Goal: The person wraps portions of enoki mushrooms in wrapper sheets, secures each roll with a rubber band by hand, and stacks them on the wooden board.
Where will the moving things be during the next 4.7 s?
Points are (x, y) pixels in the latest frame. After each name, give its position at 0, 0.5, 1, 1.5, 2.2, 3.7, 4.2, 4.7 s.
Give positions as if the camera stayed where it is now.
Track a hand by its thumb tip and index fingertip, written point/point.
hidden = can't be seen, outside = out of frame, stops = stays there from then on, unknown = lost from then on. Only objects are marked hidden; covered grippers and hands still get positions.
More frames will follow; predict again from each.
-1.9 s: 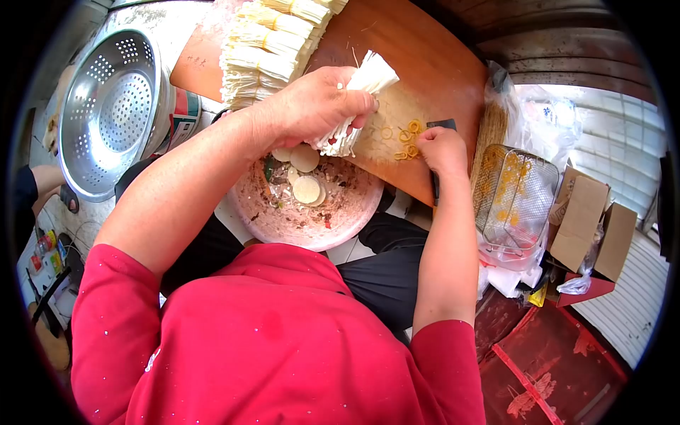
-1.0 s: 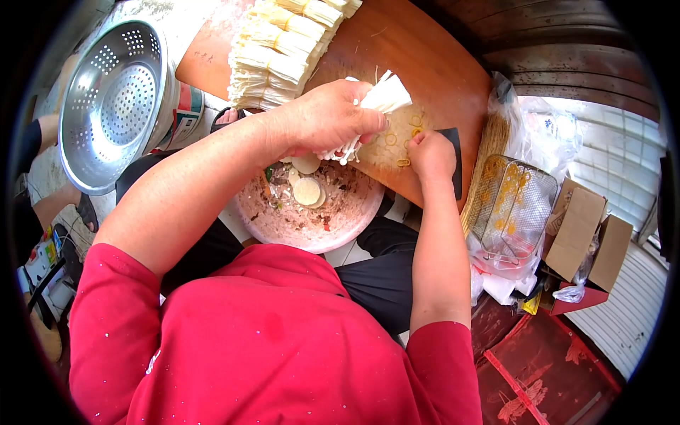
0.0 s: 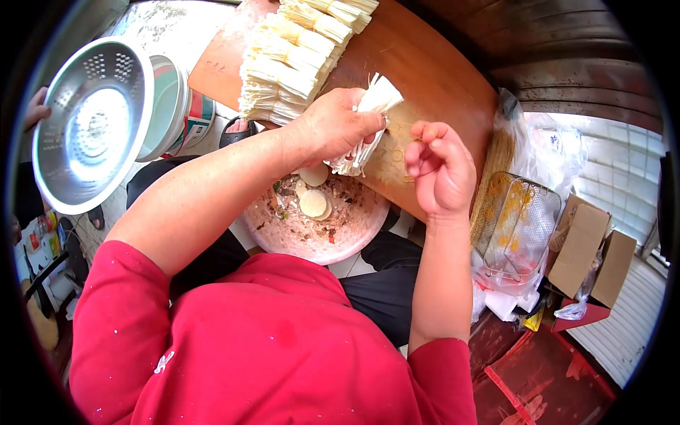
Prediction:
enoki mushroom bundle: (367, 121) (374, 143) (382, 156) (381, 150) outside hidden hidden hidden
enoki mushroom bundle: hidden hidden hidden hidden hidden (368, 142) (408, 148) (374, 121)
large loose clump of enoki mushrooms: (351, 114) (351, 114) (351, 114) (351, 114) (351, 114) (348, 122) (349, 140) (350, 133)
yellow rubber band: (418, 136) (409, 120) hidden hidden hidden hidden hidden hidden
left hand: (380, 123)/(375, 131) (387, 153)/(385, 156) (365, 184)/(365, 158) (357, 175)/(367, 142) (354, 170)/(356, 154) (334, 154)/(351, 141) (383, 130)/(375, 103) (382, 129)/(393, 129)
right hand: (432, 137)/(422, 128) (389, 142)/(402, 112) (365, 167)/(374, 131) (370, 164)/(379, 126) outside (357, 148)/(357, 152) (407, 153)/(395, 149) (413, 148)/(414, 140)

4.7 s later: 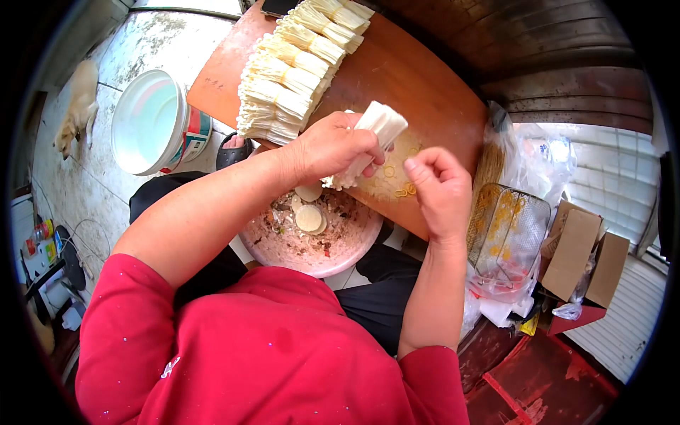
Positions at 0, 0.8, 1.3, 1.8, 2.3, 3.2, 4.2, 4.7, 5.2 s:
enoki mushroom bundle: (367, 141) (384, 167) (365, 187) (370, 178) (370, 155) (367, 152) (365, 153) (353, 140) (363, 145)
left hand: (375, 150)/(385, 148) (370, 178)/(374, 157) (387, 198)/(388, 187) (387, 188)/(374, 188) (386, 161)/(374, 161) (381, 164)/(374, 158) (378, 163)/(369, 160) (364, 144)/(358, 135) (374, 157)/(375, 145)
right hand: (404, 166)/(405, 159) (397, 163)/(395, 144) (390, 172)/(387, 155) (411, 164)/(407, 140) (428, 176)/(427, 175) (420, 165)/(422, 167) (410, 160)/(413, 163) (394, 150)/(393, 154) (383, 163)/(381, 162)

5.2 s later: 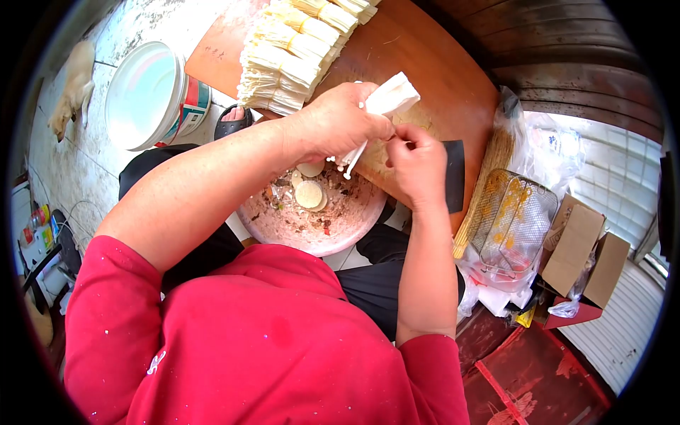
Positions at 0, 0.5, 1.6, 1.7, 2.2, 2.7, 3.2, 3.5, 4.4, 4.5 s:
enoki mushroom bundle: (375, 117) (367, 116) (369, 110) (361, 70) outside outside outside stops
enoki mushroom bundle: hidden hidden hidden hidden hidden hidden hidden hidden (383, 134) (399, 135)
large loose clump of enoki mushrooms: (357, 127) (357, 127) (357, 127) (357, 127) (357, 127) (357, 127) (357, 127) (359, 120) (365, 118) (382, 124)
yellow rubber band: (394, 136) (427, 121) hidden hidden hidden hidden hidden hidden hidden hidden
left hand: (386, 130)/(387, 118) (379, 133)/(378, 121) (368, 119)/(368, 95) (363, 78)/(364, 59) outside outside (359, 22)/outside (335, 150)/(355, 110) (325, 132)/(332, 117) (348, 128)/(345, 110)
right hand: (393, 138)/(390, 137) (419, 128)/(409, 109) (413, 143)/(416, 119) (421, 143)/(423, 122) (344, 202)/(348, 185) (341, 198)/(337, 191) (375, 151)/(374, 139) (353, 134)/(355, 136) (380, 141)/(380, 134) (394, 142)/(393, 135)

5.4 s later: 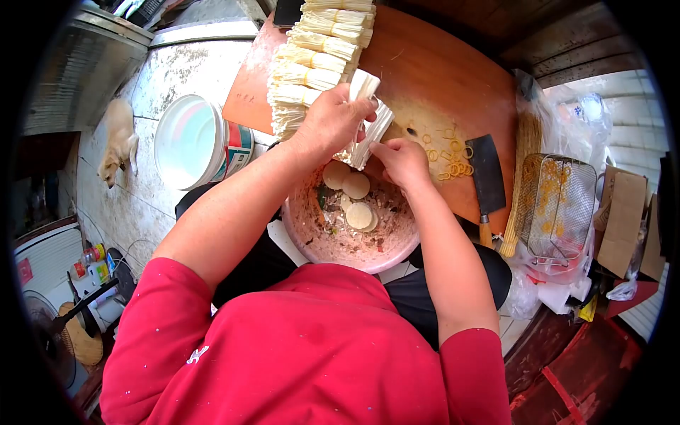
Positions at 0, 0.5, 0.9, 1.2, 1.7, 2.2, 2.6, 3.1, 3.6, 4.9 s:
enoki mushroom bundle: (357, 102) (354, 123) (365, 126) (381, 135) (384, 135) (404, 148) (397, 165) (398, 168) (386, 126) (382, 128)
left hand: (375, 103)/(372, 107) (372, 124)/(365, 129) (380, 125)/(377, 127) (391, 127)/(401, 130) (397, 136)/(398, 134) (394, 162)/(393, 143) (406, 187)/(406, 162) (411, 189)/(401, 184) (407, 132)/(394, 139) (401, 131)/(392, 139)
right hand: (373, 144)/(378, 159) (382, 143)/(379, 149) (404, 151)/(401, 157) (394, 158)/(396, 161) (402, 154)/(404, 156) (402, 142)/(404, 134) (405, 153)/(402, 141) (403, 154)/(398, 144) (463, 133)/(461, 132) (415, 136)/(413, 133)

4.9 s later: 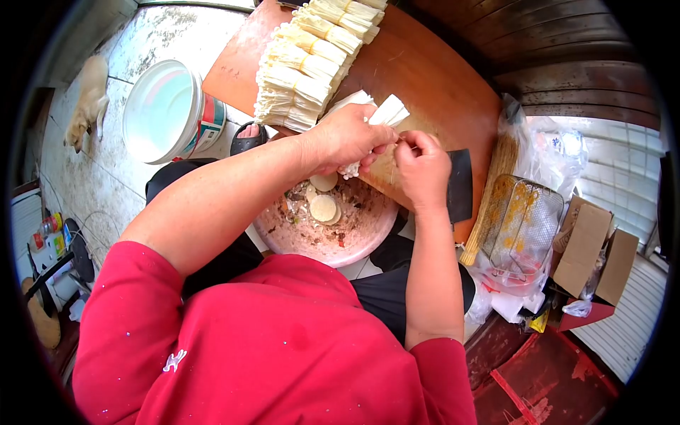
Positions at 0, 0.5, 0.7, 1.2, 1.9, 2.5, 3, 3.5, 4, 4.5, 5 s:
enoki mushroom bundle: (375, 130) (370, 125) (358, 108) (348, 111) (349, 119) (369, 141) (361, 133) (356, 168) (346, 184) (349, 189) (353, 186)
yellow rubber band: (399, 139) (389, 145) (396, 135) hidden hidden hidden hidden (397, 141) (390, 154) (391, 163) hidden
left hand: (394, 137)/(384, 142) (386, 129)/(385, 136) (378, 109)/(371, 112) (352, 116)/(345, 110) (357, 129)/(348, 126) (388, 139)/(389, 136) (383, 132)/(376, 131) (380, 175)/(371, 183) (374, 191)/(357, 203) (367, 206)/(371, 199) (342, 206)/(377, 187)
right hand: (403, 142)/(401, 139) (411, 155)/(386, 134) (396, 137)/(387, 127) (357, 139)/(358, 151) (371, 146)/(372, 150) (376, 159)/(371, 157) (388, 155)/(378, 151) (371, 173)/(380, 135) (366, 199)/(369, 158) (364, 199)/(360, 172) (362, 194)/(360, 174)

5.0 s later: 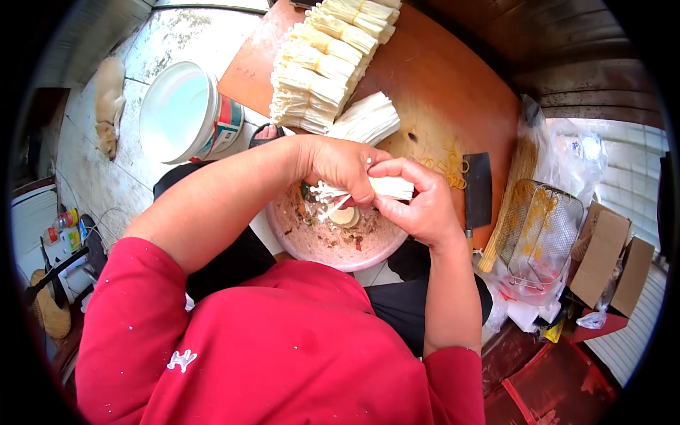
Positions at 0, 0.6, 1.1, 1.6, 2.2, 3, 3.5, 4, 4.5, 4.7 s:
enoki mushroom bundle: (369, 189) (335, 58) (316, 65) stops
enoki mushroom bundle: hidden hidden hidden hidden (399, 159) (438, 155) (427, 145) (433, 167) (429, 162) (420, 155)
large loose clump of enoki mushrooms: (363, 121) (363, 121) (363, 121) (383, 130) (384, 156) (382, 136) stops
left hand: (358, 210)/(394, 191) (321, 68)/(346, 44) (356, 100)/(378, 85) (365, 147)/(360, 110) (371, 168)/(381, 157) (432, 164)/(429, 114) (439, 155)/(439, 140) (431, 193)/(435, 155) (426, 180)/(424, 154) (417, 178)/(425, 170)
right hand: (378, 198)/(376, 177) (399, 178)/(408, 148) (380, 181)/(385, 157) (373, 139)/(372, 144) (388, 160)/(390, 159) (440, 168)/(433, 131) (447, 155)/(459, 128) (438, 150)/(448, 145) (427, 142)/(438, 136) (436, 150)/(445, 128)

